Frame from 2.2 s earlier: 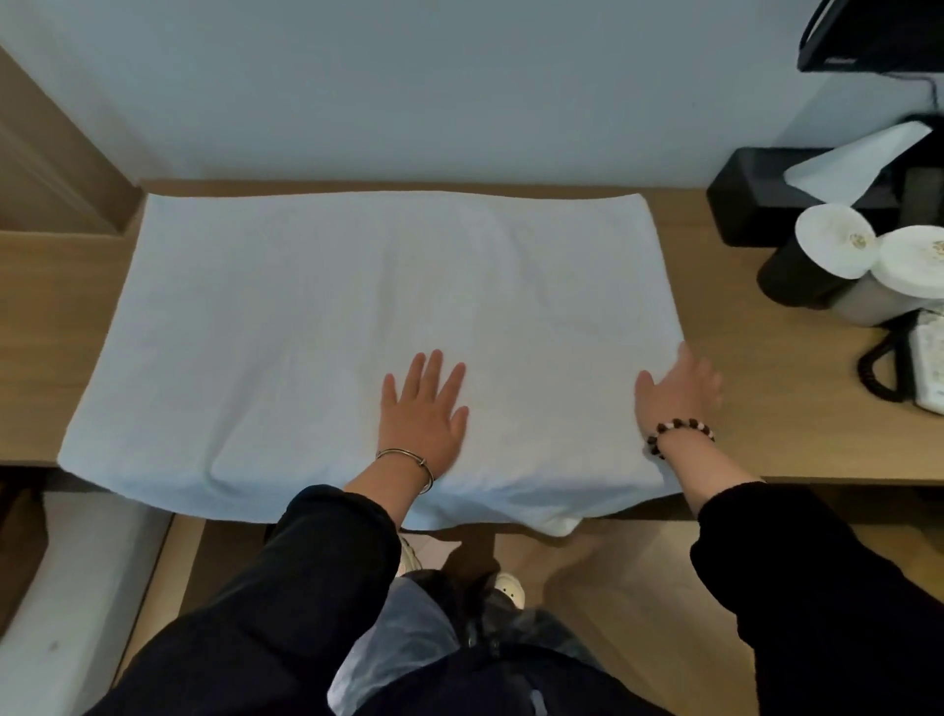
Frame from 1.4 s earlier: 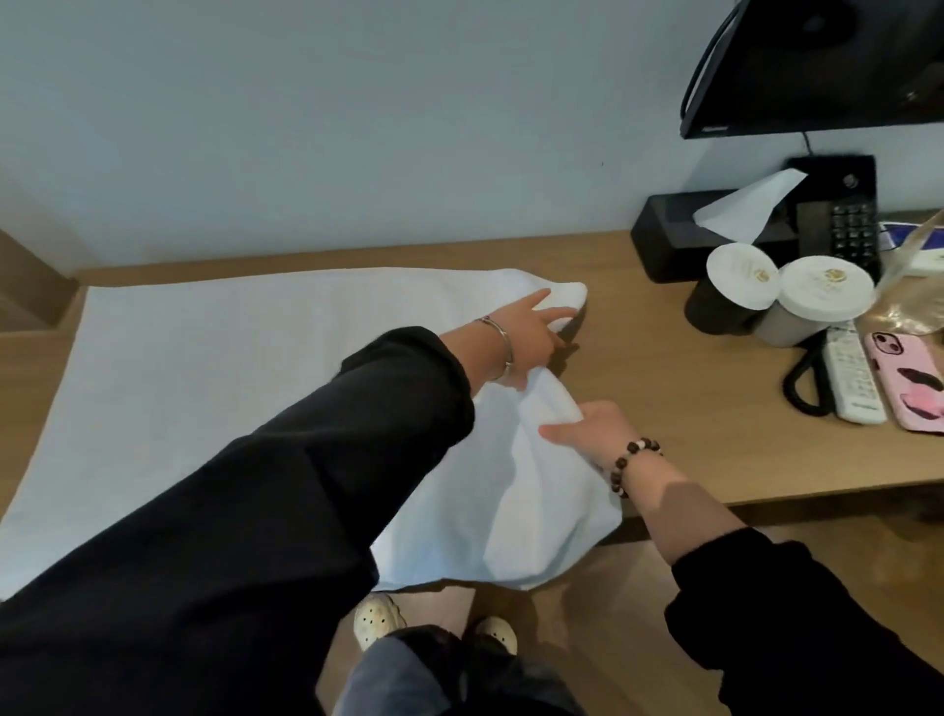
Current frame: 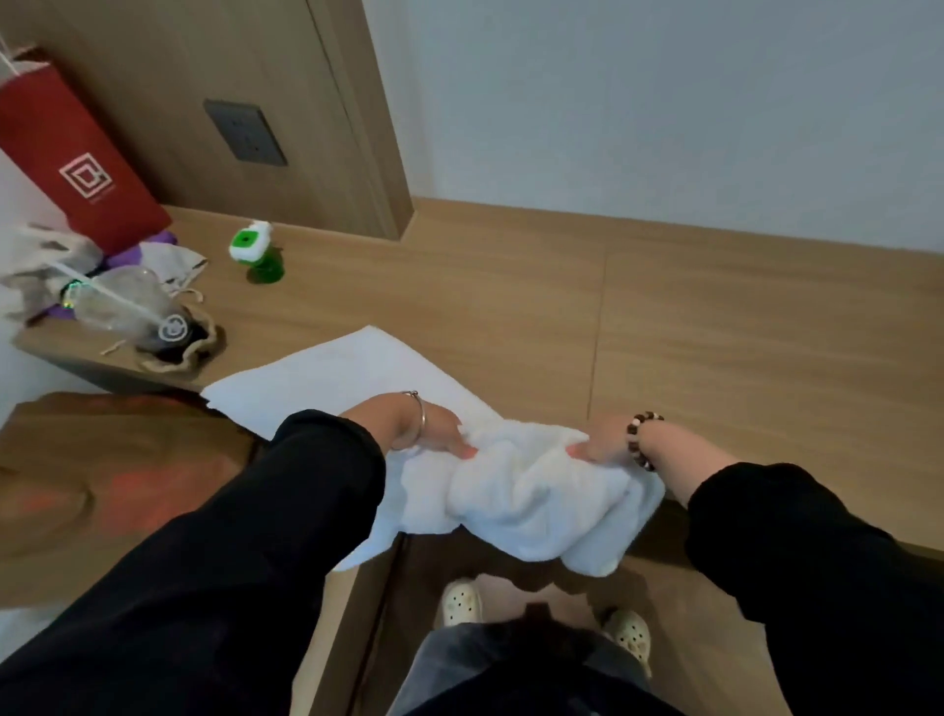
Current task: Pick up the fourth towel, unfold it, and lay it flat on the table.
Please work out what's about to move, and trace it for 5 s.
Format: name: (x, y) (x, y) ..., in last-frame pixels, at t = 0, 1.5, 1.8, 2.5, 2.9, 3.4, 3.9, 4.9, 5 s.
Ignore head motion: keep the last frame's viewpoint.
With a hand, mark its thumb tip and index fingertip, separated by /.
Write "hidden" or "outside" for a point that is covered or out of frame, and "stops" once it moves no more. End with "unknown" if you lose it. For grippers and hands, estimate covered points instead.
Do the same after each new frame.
white towel: (457, 472) (680, 481) (652, 435) (584, 329) (577, 356) (579, 365) (578, 395) (557, 349) (565, 348)
left hand: (475, 458)/(461, 459) (573, 435)/(567, 409) (498, 280)/(503, 283) (445, 94)/(457, 78) (590, 268)/(578, 239) (560, 286)/(555, 255) (619, 302)/(622, 271) (646, 338)/(653, 302) (649, 337)/(659, 301)
right hand: (561, 443)/(584, 450) (771, 326)/(789, 361) (822, 269)/(820, 289) (776, 99)/(784, 139) (665, 166)/(675, 189) (680, 295)/(699, 276) (690, 295)/(697, 281) (795, 410)/(803, 418) (887, 345)/(894, 351)

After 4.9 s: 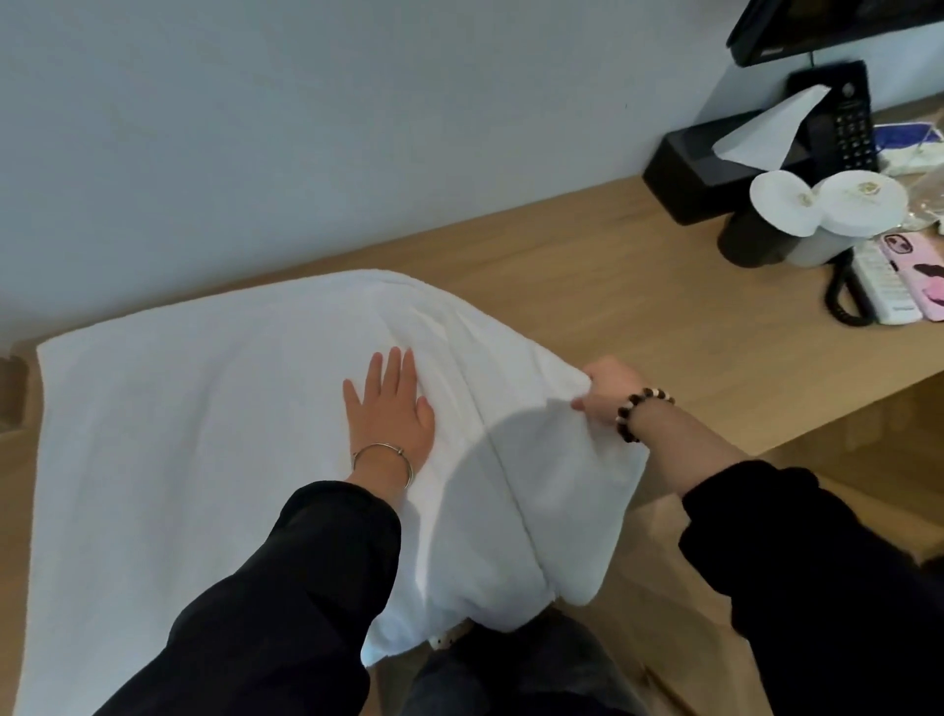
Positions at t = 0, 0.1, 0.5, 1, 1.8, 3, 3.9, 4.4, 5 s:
white towel: (325, 458) (336, 447) (336, 447) (349, 434) (379, 395) (397, 344) (383, 343) (428, 402) (453, 390)
left hand: (414, 395)/(402, 349) (416, 393)/(407, 346) (420, 390)/(413, 345) (437, 380)/(422, 335) (535, 286)/(525, 249) (523, 266)/(510, 234) (511, 263)/(505, 230) (614, 373)/(610, 329) (605, 369)/(607, 327)
right hand: (576, 397)/(585, 400) (614, 301)/(622, 302) (637, 324)/(662, 344) (687, 276)/(694, 294) (626, 195)/(646, 198) (629, 179)/(620, 185) (654, 226)/(659, 239) (730, 304)/(730, 327) (808, 390)/(789, 411)

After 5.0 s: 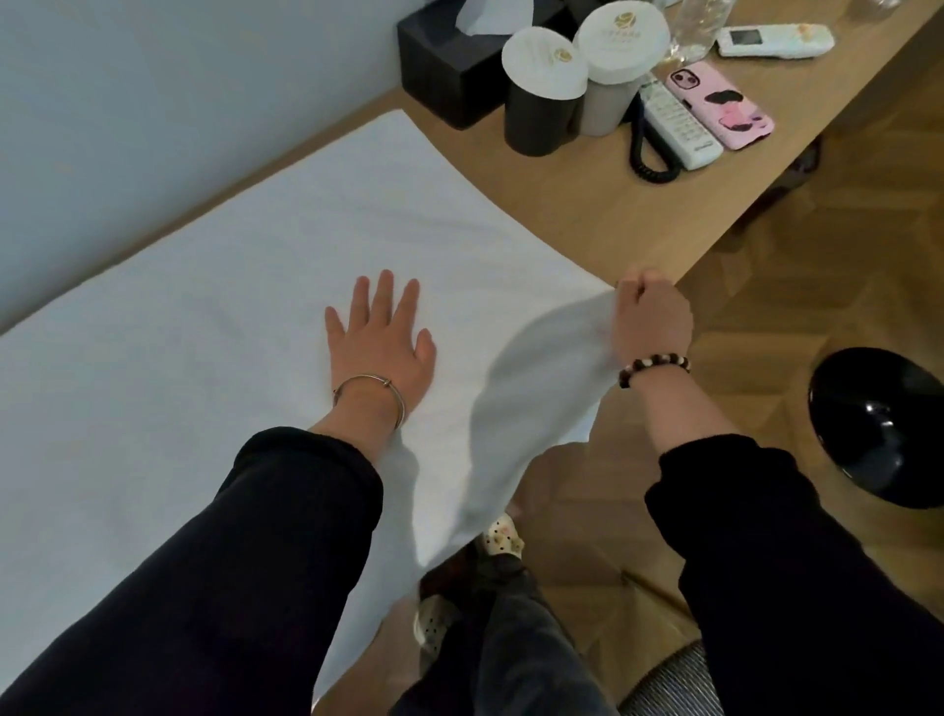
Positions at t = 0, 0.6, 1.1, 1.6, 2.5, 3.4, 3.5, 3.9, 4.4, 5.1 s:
white towel: (221, 435) (221, 454) (221, 454) (221, 454) (221, 454) (110, 558) (102, 551) (74, 568) (78, 557) (101, 504)
left hand: (417, 331)/(407, 281) (409, 328)/(405, 278) (255, 454)/(232, 402) (42, 674)/outside outside outside outside outside outside outside
right hand: (633, 272)/(625, 302) (506, 359)/(507, 334) (440, 390)/(444, 337) (338, 414)/(349, 355) outside outside outside outside outside outside

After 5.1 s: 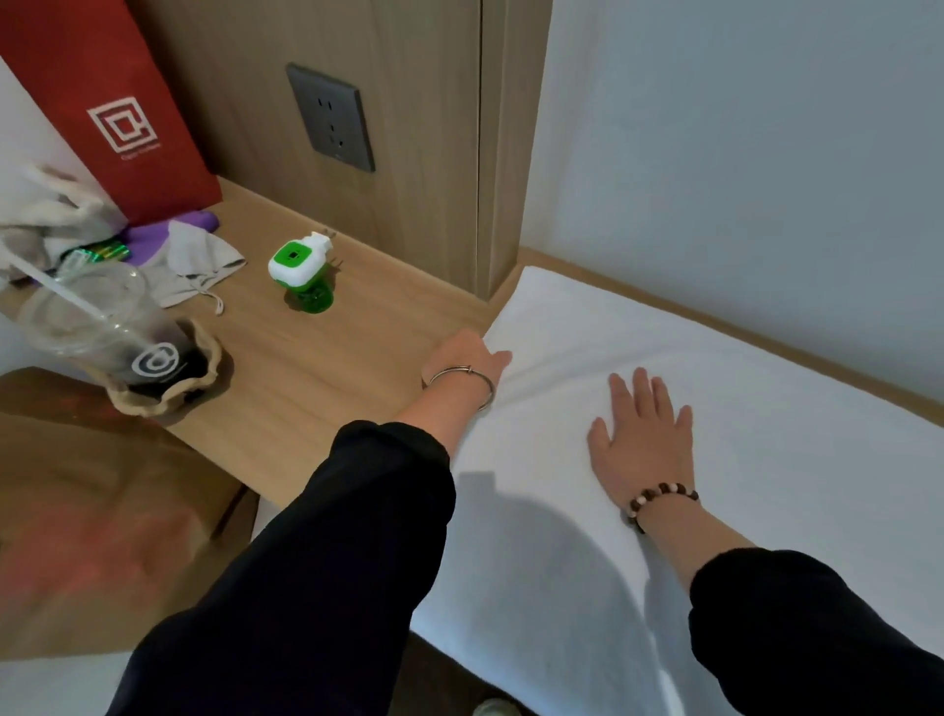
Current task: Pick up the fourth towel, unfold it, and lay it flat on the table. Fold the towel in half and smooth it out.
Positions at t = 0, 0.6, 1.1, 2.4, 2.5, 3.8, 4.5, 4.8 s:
white towel: (789, 531) (805, 557) (805, 557) (805, 557) (805, 557) outside outside (825, 666)
left hand: (497, 353)/(475, 362) (566, 336)/(567, 298) (572, 477)/(577, 422) (768, 408)/(782, 369) (759, 385)/(768, 351) outside (652, 475)/(683, 466) (631, 543)/(708, 503)
right hand: (600, 418)/(618, 374) (608, 414)/(631, 370) (616, 406)/(629, 364) (943, 501)/outside (939, 484)/outside outside outside outside

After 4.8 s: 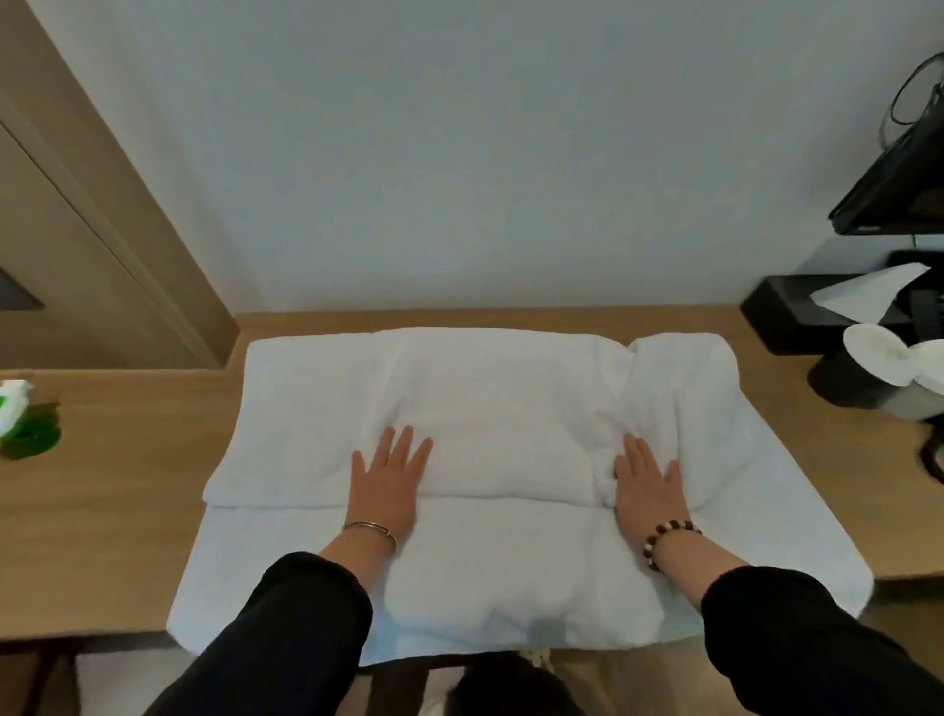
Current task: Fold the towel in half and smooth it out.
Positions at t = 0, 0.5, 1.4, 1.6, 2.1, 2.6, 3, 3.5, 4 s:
white towel: (509, 487) (496, 450) (525, 439) (554, 477) (552, 510) (537, 491) (516, 506) (512, 511) (522, 446)
left hand: (388, 486)/(424, 432) (431, 423)/(459, 381) (415, 394)/(420, 375) (398, 379)/(412, 360) (419, 525)/(418, 480) (286, 526)/(313, 494) (301, 572)/(315, 523) (266, 602)/(294, 552) (342, 515)/(360, 467)
right hand: (632, 483)/(620, 447) (613, 422)/(598, 388) (630, 378)/(622, 363) (685, 352)/(679, 350) (634, 508)/(614, 464) (521, 510)/(478, 470) (518, 493)/(500, 487) (514, 542)/(484, 506) (517, 477)/(485, 441)

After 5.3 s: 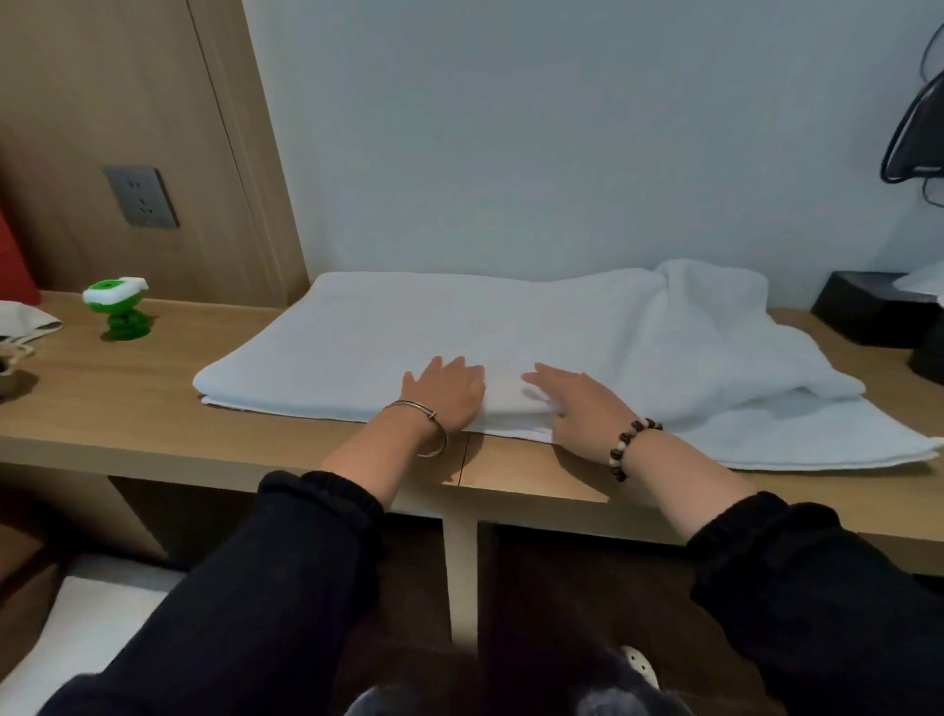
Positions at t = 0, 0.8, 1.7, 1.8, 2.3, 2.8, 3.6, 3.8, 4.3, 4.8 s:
white towel: (546, 354) (510, 352) (509, 356) (510, 358) (516, 356) (515, 359) (505, 359) (499, 360) (512, 360) (493, 386)
left hand: (471, 377)/(476, 383) (489, 375)/(480, 371) (611, 396)/(605, 367) (609, 401)/(605, 370) (657, 438)/(661, 397) (652, 420)/(653, 419) (586, 425)/(605, 427) (588, 428)/(608, 409) (488, 419)/(510, 405) (605, 372)/(598, 349)
right hand: (558, 410)/(522, 369) (665, 432)/(625, 391) (860, 440)/(840, 434) (856, 437)/(843, 440) (759, 460)/(745, 443) (834, 442)/(791, 444) (812, 475)/(790, 463) (754, 395)/(721, 375) (682, 414)/(689, 383) (669, 407)/(662, 433)

